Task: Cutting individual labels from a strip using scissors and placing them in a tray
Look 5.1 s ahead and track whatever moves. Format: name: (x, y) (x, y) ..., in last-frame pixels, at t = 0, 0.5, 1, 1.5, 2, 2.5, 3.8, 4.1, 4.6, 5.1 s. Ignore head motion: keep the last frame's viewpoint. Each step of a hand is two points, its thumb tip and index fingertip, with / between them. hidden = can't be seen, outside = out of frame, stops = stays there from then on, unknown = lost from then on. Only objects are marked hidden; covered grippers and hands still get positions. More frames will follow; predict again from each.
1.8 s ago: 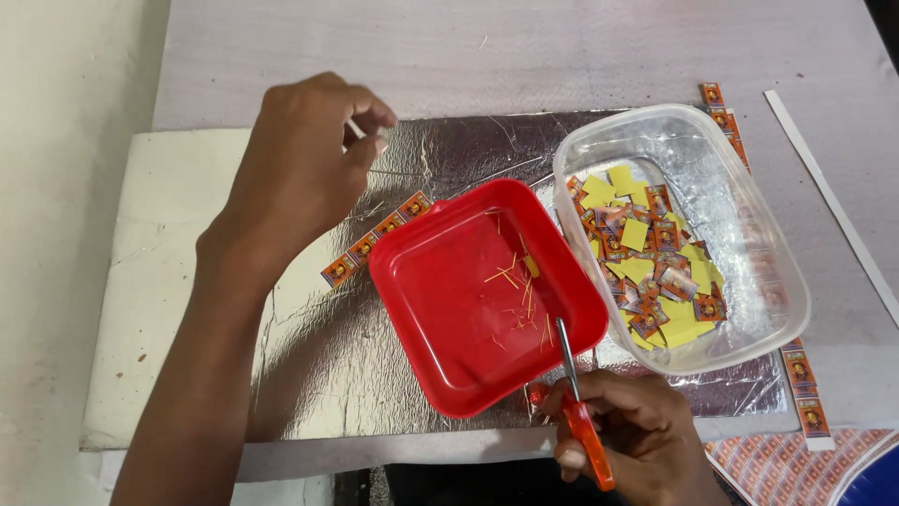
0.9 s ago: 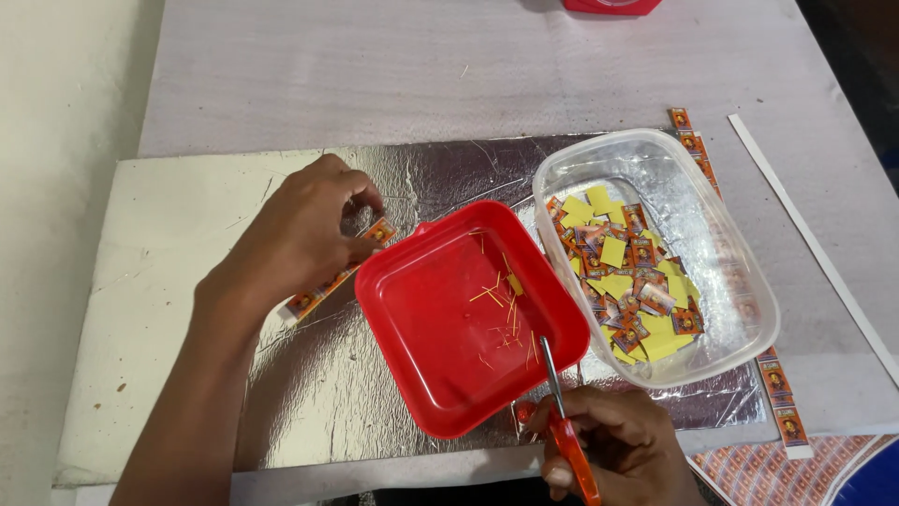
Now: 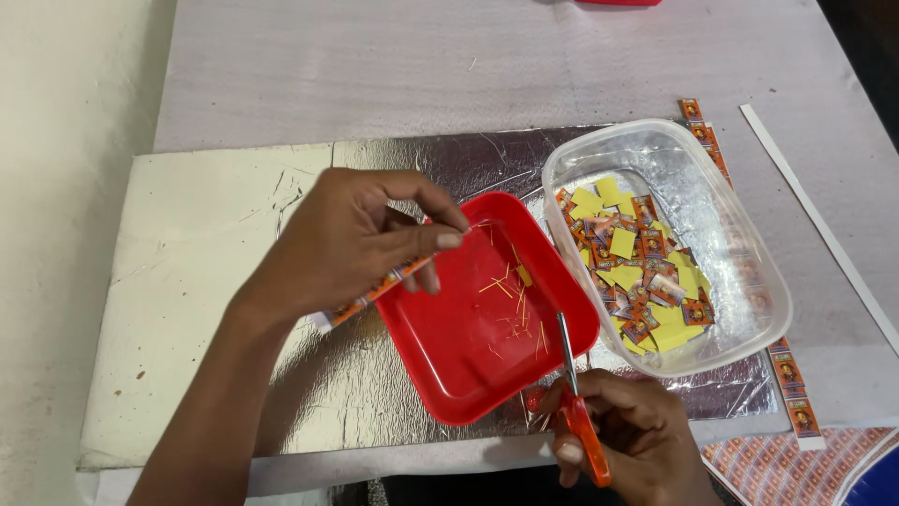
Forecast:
short strip of orange labels: (382, 287) (489, 295) (469, 332) (464, 339) (469, 339) (473, 340) (478, 347) (479, 347) (482, 354) (480, 363)
left hand: (457, 241)/(462, 235) (517, 309)/(552, 273) (514, 323)/(553, 283) (509, 332)/(549, 302) (512, 330)/(554, 299) (516, 339)/(553, 298) (520, 352)/(564, 313) (521, 352)/(565, 313) (525, 361)/(568, 326) (528, 370)/(569, 329)
right hand: (554, 445)/(544, 412) (562, 458)/(546, 416) (555, 459)/(537, 415) (556, 456)/(543, 410) (557, 458)/(547, 404) stops

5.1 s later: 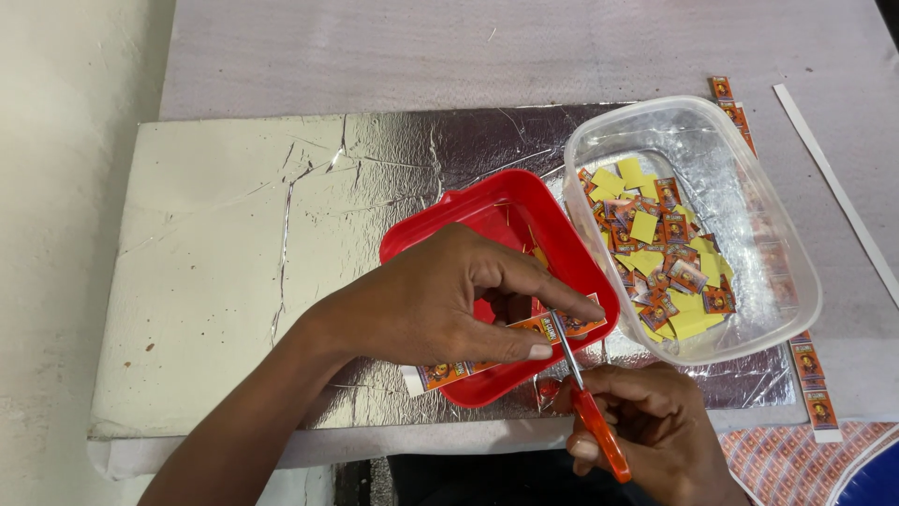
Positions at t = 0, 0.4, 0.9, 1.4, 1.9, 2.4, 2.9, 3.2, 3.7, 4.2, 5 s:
orange-handled scissors: (582, 394) (596, 388) (590, 386) (593, 383) (602, 379) (594, 380) stops
short strip of orange labels: (499, 347) (399, 237) (399, 203) (386, 208) (370, 214) stops
single cut orange label: hidden (473, 141) (408, 165) (491, 217) (543, 282) (554, 310) stops
left hand: (549, 355)/(594, 314) (456, 205)/(478, 134) (431, 186)/(425, 168) (488, 226)/(499, 175) (548, 291)/(539, 271) (564, 317)/(548, 300) stops
right hand: (566, 449)/(559, 401) (578, 436)/(562, 401) (574, 435)/(558, 398) (570, 434)/(559, 394) (582, 423)/(556, 383) (577, 427)/(553, 384) (578, 431)/(553, 385) (579, 433)/(561, 391) (578, 433)/(557, 387) (580, 434)/(559, 396) (576, 431)/(560, 396)

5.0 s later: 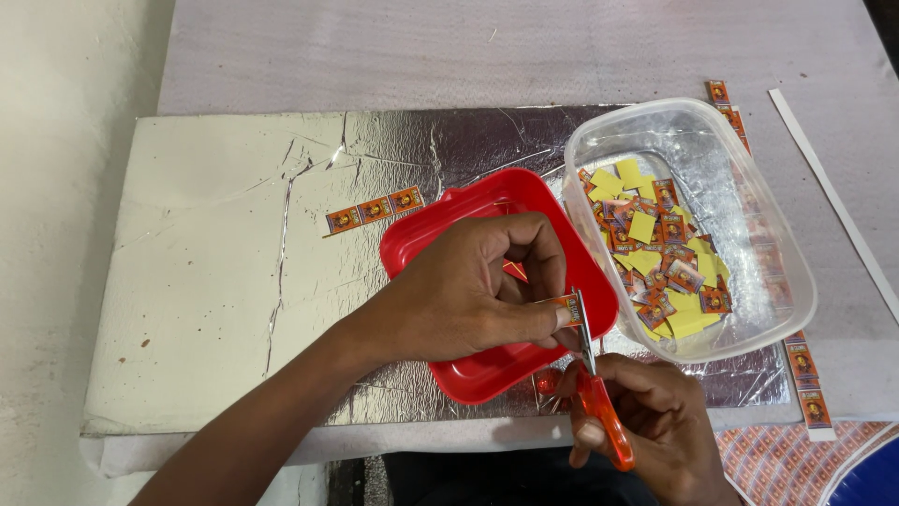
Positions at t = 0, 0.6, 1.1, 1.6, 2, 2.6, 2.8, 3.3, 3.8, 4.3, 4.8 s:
orange-handled scissors: (593, 379) (594, 377) (594, 375) (602, 376) (603, 377) (607, 371) stops
single cut orange label: (560, 311) (559, 304) (544, 263) (550, 268) (573, 282) (588, 299) (591, 306) (591, 290) stops
left hand: (569, 317)/(549, 299) (567, 312)/(561, 286) (556, 272)/(548, 247) (553, 276)/(554, 259) (577, 293)/(572, 262) (592, 310)/(586, 290) (596, 327)/(584, 299) (592, 307)/(572, 289) stops
right hand: (575, 430)/(559, 396) (573, 424)/(563, 394) (570, 425)/(565, 392) (584, 426)/(565, 388) (586, 421)/(558, 383) (591, 419)/(564, 387) (596, 417)/(565, 385) (594, 420)/(567, 385) (597, 421)/(567, 391) (595, 418)/(567, 387) (586, 410)/(566, 388)

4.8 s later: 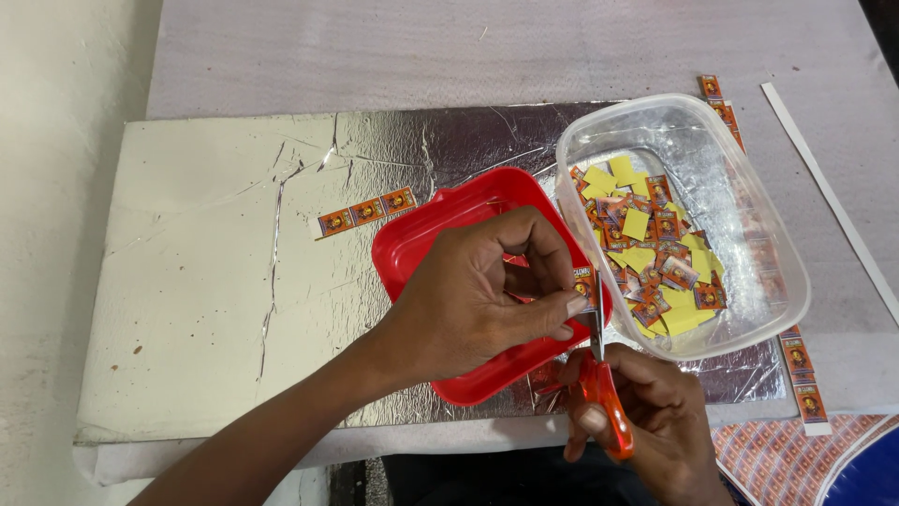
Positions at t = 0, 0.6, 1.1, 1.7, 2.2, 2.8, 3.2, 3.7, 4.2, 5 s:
single cut orange label: (583, 290) (583, 290) (581, 299) (559, 272) (565, 292) stops
left hand: (584, 310)/(563, 288) (582, 308)/(565, 290) (585, 316)/(568, 295) (570, 279)/(562, 259) (585, 308)/(564, 283) (582, 316)/(565, 289) stops
right hand: (581, 408)/(561, 386) (577, 410)/(561, 389) (580, 409)/(566, 392) (583, 411)/(569, 386) (585, 424)/(564, 390) (582, 427)/(561, 389) (585, 431)/(560, 391) (582, 430)/(560, 389) (589, 436)/(557, 385) (580, 422)/(563, 399)

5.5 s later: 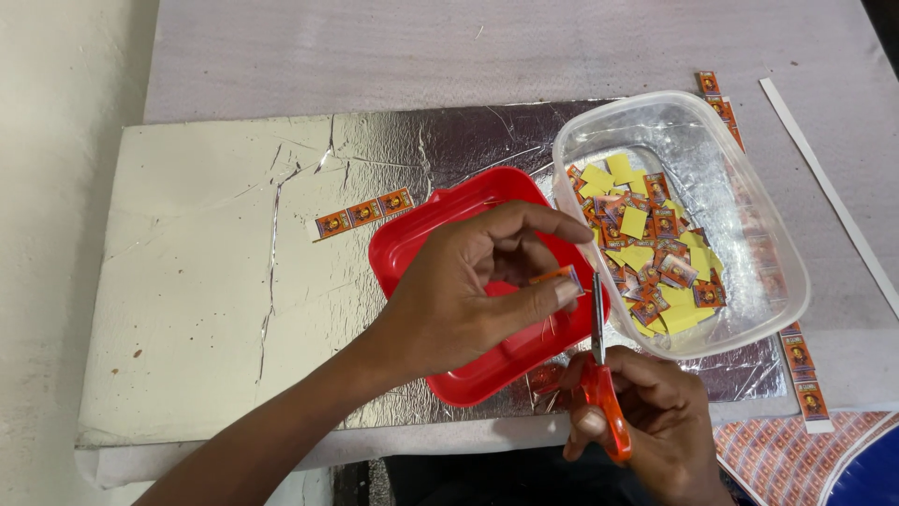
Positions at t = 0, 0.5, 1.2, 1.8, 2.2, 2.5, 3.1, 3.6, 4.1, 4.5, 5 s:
orange-handled scissors: (598, 368) (597, 369) (593, 370) (593, 369) (594, 369) (595, 369) (593, 368) (597, 368) (598, 368) (585, 385) (594, 386)
single cut orange label: (559, 284) (557, 267) (570, 291) (570, 292) (571, 292) (570, 292) (571, 292) (576, 300) (551, 253) (594, 227) hidden
left hand: (573, 292)/(586, 242) (557, 271)/(554, 249) (578, 300)/(562, 276) (577, 300)/(558, 279) (580, 299)/(558, 281) (581, 299)/(556, 280) (578, 298)/(555, 279) (587, 311)/(562, 286) (556, 256)/(551, 245) (598, 232)/(590, 222) (701, 212)/(700, 209)
right hand: (579, 413)/(565, 395) (577, 414)/(560, 387) (578, 420)/(553, 385) (575, 419)/(556, 388) (579, 417)/(557, 386) (576, 415)/(558, 389) (574, 412)/(559, 388) (577, 412)/(560, 385) (578, 416)/(564, 386) (564, 436)/(548, 395) (578, 431)/(552, 393)

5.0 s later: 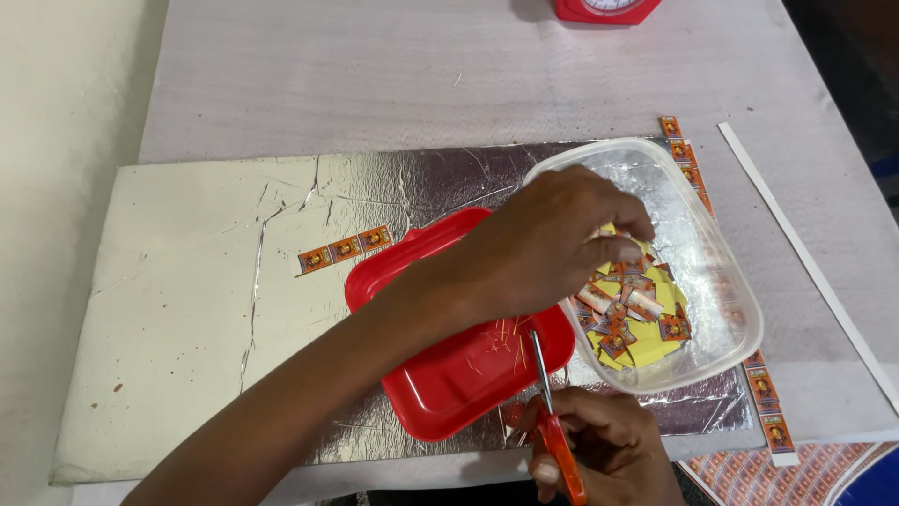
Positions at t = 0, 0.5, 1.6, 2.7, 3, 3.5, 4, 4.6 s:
short strip of orange labels: (343, 249) (343, 249) (340, 258) (469, 310) (470, 321) (467, 330) (468, 338) (471, 338)
left hand: (640, 252)/(642, 248) (387, 239)/(393, 196) (327, 268)/(332, 262) (487, 310)/(521, 294) (484, 329)/(526, 298) (477, 337)/(524, 305) (478, 346)/(524, 324) (480, 350)/(526, 314)

